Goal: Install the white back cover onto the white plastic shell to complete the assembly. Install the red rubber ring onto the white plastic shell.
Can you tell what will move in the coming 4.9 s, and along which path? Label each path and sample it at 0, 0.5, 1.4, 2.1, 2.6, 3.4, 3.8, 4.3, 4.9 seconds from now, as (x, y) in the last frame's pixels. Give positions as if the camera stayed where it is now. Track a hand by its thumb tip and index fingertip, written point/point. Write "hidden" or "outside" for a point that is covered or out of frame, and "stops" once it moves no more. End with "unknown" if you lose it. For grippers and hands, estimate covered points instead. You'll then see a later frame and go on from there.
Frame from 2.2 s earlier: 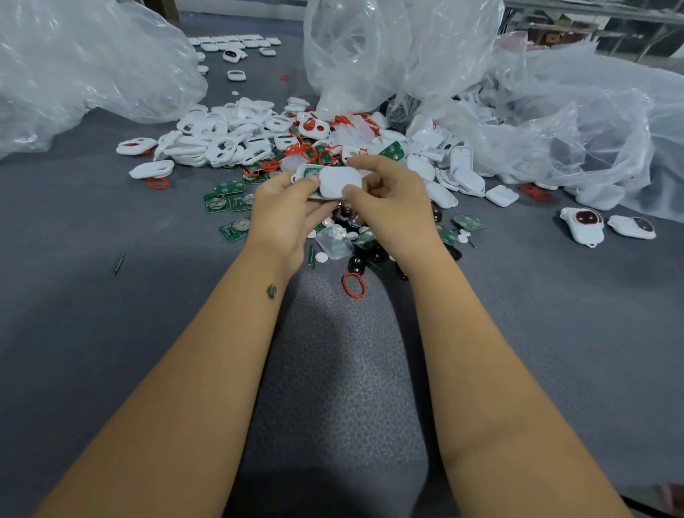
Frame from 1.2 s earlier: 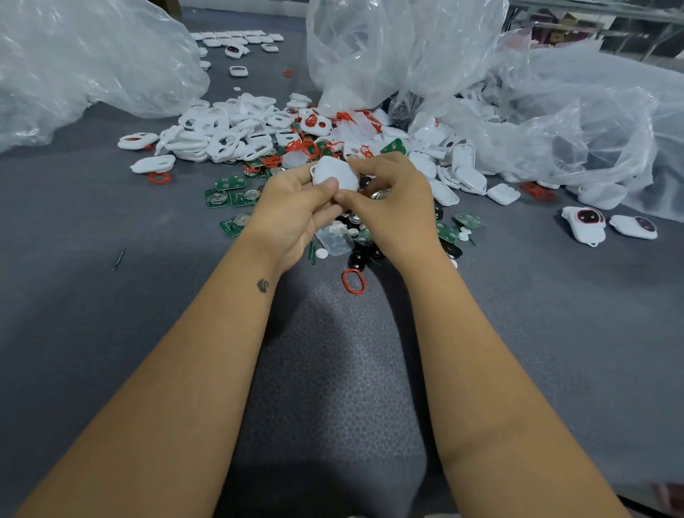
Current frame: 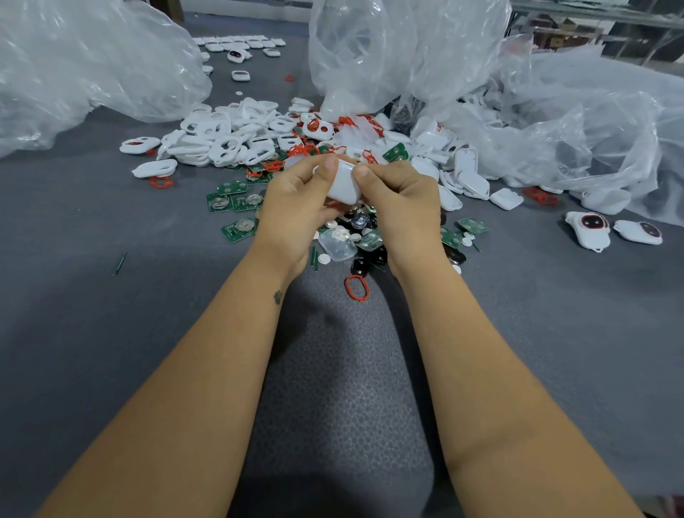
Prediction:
white plastic shell with black and red face: (339, 184) (343, 199) (350, 172) (341, 175) (352, 181) (348, 181) (357, 186) (447, 174) (513, 210)
white back cover: (342, 182) (343, 196) (350, 169) hidden hidden hidden hidden hidden hidden
left hand: (335, 163)/(350, 165) (348, 190)/(351, 176) (340, 176)/(344, 162) (345, 187)/(346, 161) (355, 197)/(350, 175) (353, 193)/(344, 173) (353, 198)/(352, 173) (381, 193)/(401, 175) (413, 204)/(442, 196)
right hand: (357, 172)/(351, 163) (358, 181)/(349, 185) (365, 172)/(361, 164) (357, 180)/(354, 167) (362, 179)/(359, 168) (363, 183)/(349, 165) (371, 186)/(359, 170) (452, 179)/(451, 165) (515, 217)/(512, 196)

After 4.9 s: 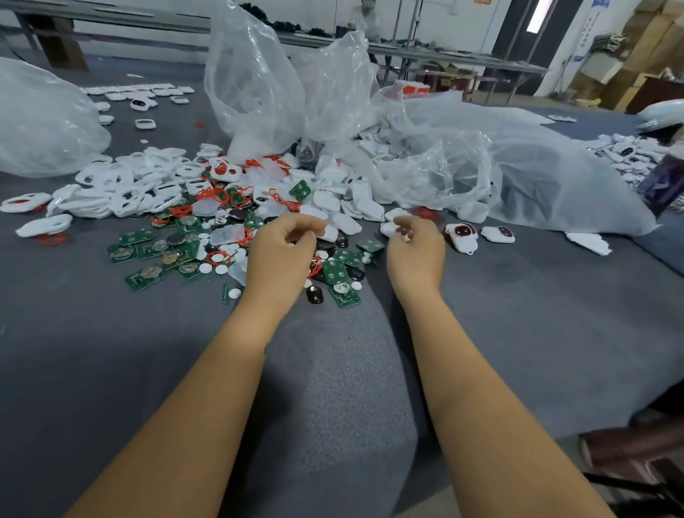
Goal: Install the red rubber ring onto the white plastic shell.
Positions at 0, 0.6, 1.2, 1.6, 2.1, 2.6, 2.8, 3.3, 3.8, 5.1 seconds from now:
white plastic shell with black and red face: (398, 228) (432, 236) stops
white plastic shell with two openings: hidden hidden hidden hidden hidden (230, 207) (228, 217) (248, 218) (244, 223) (236, 212)
red rubber ring: hidden hidden hidden hidden hidden (253, 222) (259, 214) (272, 213) (270, 217) (253, 216)
left hand: (308, 233)/(328, 224) (244, 239)/(269, 227) (240, 244)/(268, 232) (180, 225)/(197, 203) (159, 213)/(169, 192) (218, 213)/(222, 195) (212, 220)/(208, 188) (264, 223)/(261, 206) (267, 225)/(265, 210) (241, 212)/(250, 209)
right hand: (399, 234)/(396, 217) (347, 233)/(364, 226) (346, 209)/(364, 210) (285, 198)/(288, 189) (249, 231)/(245, 216) (257, 219)/(253, 225) (270, 212)/(262, 208) (279, 219)/(268, 201) (276, 219)/(265, 210) (252, 227)/(252, 196)

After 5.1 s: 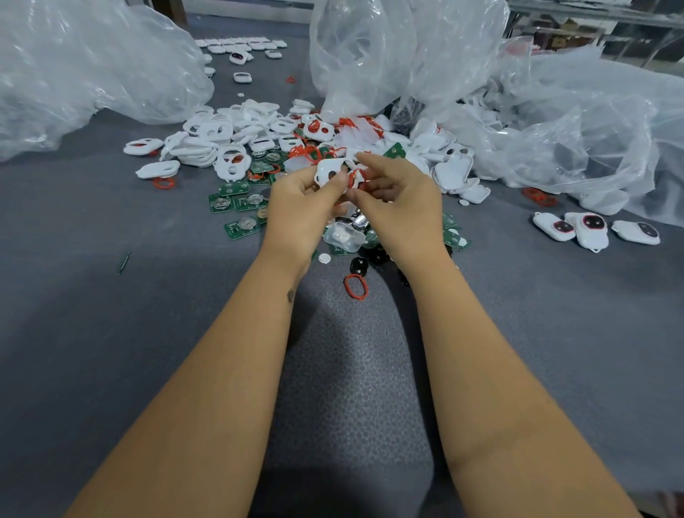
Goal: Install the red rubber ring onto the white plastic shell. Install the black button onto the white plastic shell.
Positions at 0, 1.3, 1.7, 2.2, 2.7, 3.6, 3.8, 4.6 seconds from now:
white plastic shell with two openings: (337, 174) (344, 178) (344, 178) (341, 177) (340, 170) (353, 174) (358, 171) (318, 177)
red rubber ring: (354, 179) (354, 183) (355, 185) (357, 182) (353, 174) (357, 188) (362, 185) (323, 192)
left hand: (342, 175)/(351, 171) (330, 169)/(353, 178) (331, 169)/(355, 177) (347, 181)/(361, 179) (344, 179)/(358, 169) (356, 201)/(363, 168) (360, 199)/(366, 161) (319, 187)/(332, 172)
right hand: (351, 192)/(355, 158) (356, 197)/(360, 176) (355, 203)/(355, 182) (348, 198)/(356, 175) (350, 188)/(356, 163) (364, 176)/(362, 172) (368, 174)/(367, 176) (366, 189)/(355, 198)

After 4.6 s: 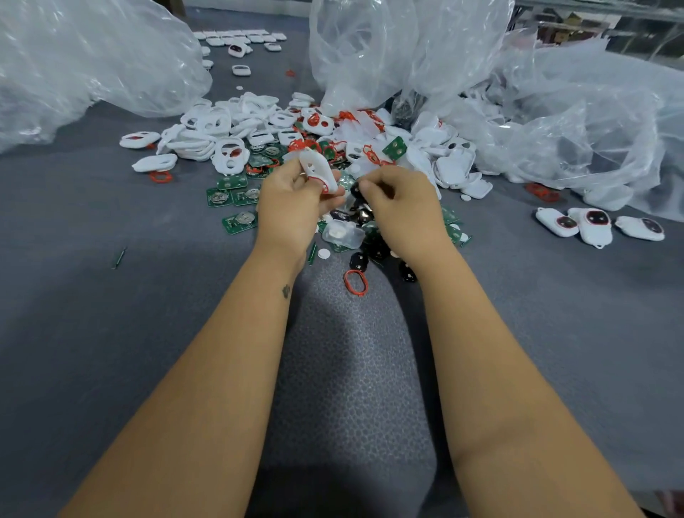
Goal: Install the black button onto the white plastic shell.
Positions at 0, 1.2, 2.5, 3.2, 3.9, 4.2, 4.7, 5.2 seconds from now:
white plastic shell with two openings: (317, 171) (334, 175) (370, 161) (308, 162) (337, 162) (350, 171) (357, 173) (362, 174)
red rubber ring: (323, 186) hidden (365, 174) (309, 174) hidden hidden hidden hidden
black oval button: (358, 192) hidden (365, 173) (309, 172) (337, 172) (348, 179) (353, 182) (361, 186)
small white round button: (324, 253) (324, 253) (324, 253) (324, 254) (360, 196) (376, 172) (372, 165) (368, 171)
left hand: (318, 181)/(332, 165) (332, 195)/(348, 178) (349, 181)/(347, 165) (309, 182)/(322, 171) (340, 182)/(354, 170) (347, 187)/(363, 171) (353, 187)/(368, 174) (361, 188)/(378, 170)
right hand: (366, 183)/(355, 193) (338, 188)/(334, 177) (378, 167)/(379, 161) (321, 259)/(323, 248) (370, 183)/(360, 184) (381, 177)/(369, 165) (380, 170)/(375, 155) (377, 175)/(373, 150)

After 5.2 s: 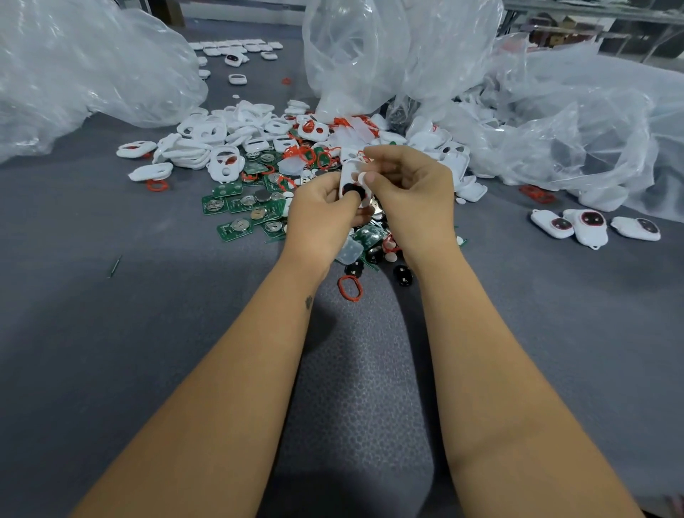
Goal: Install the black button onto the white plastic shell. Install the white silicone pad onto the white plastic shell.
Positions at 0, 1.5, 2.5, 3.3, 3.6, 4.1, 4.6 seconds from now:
white plastic shell with two openings: (355, 179) (355, 188) (307, 178) (313, 180) (315, 180) (306, 179) (282, 176)
red rubber ring: hidden hidden (314, 187) hidden hidden (315, 188) (290, 183)
black oval button: (354, 191) (355, 201) (314, 187) (321, 188) (323, 189) (315, 188) (290, 183)
left hand: (354, 193)/(370, 175) (358, 212)/(369, 181) (306, 174)/(319, 170) (311, 175)/(324, 171) (314, 176)/(327, 173) (307, 175)/(318, 169) (282, 171)/(295, 166)
right hand: (369, 181)/(365, 155) (359, 186)/(359, 172) (397, 203)/(371, 200) (412, 205)/(391, 197) (389, 207)/(379, 200) (426, 186)/(405, 168) (349, 217)/(330, 201)

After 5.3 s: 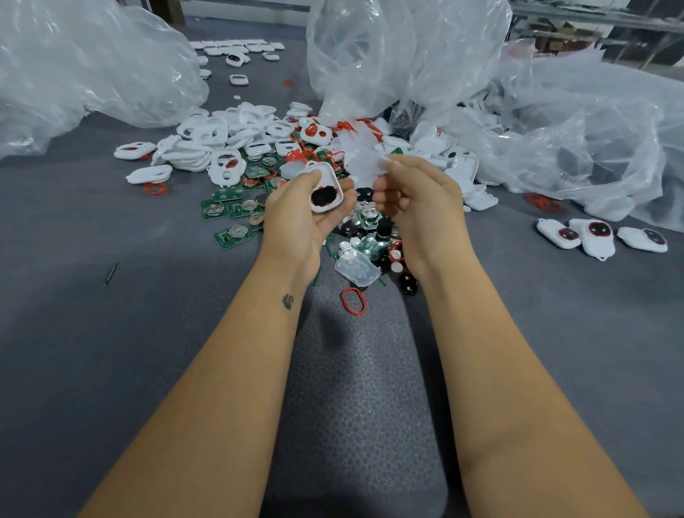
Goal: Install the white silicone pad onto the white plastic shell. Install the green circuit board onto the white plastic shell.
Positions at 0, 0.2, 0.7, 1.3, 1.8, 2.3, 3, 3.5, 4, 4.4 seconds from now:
white plastic shell with two openings: (323, 188) (333, 189) (355, 199) (358, 200) (347, 195) (319, 184) stops
black oval button: (324, 195) (335, 199) (351, 209) (355, 211) hidden hidden hidden hidden hidden hidden
translucent white silicone pad: (364, 168) (363, 188) (360, 194) (359, 200) (347, 195) (320, 184) stops
left hand: (318, 174)/(331, 174) (323, 175)/(344, 173) (341, 184)/(363, 183) (347, 187)/(368, 188) (353, 194)/(361, 185) (326, 185)/(335, 176) stops
right hand: (387, 169)/(377, 167) (374, 188)/(372, 176) (370, 187)/(365, 177) (363, 198)/(356, 170) (396, 172)/(391, 162) (423, 218)/(399, 211) (410, 202)/(395, 190) (378, 225)/(363, 195) (415, 164)/(413, 139) (398, 153)/(396, 149)

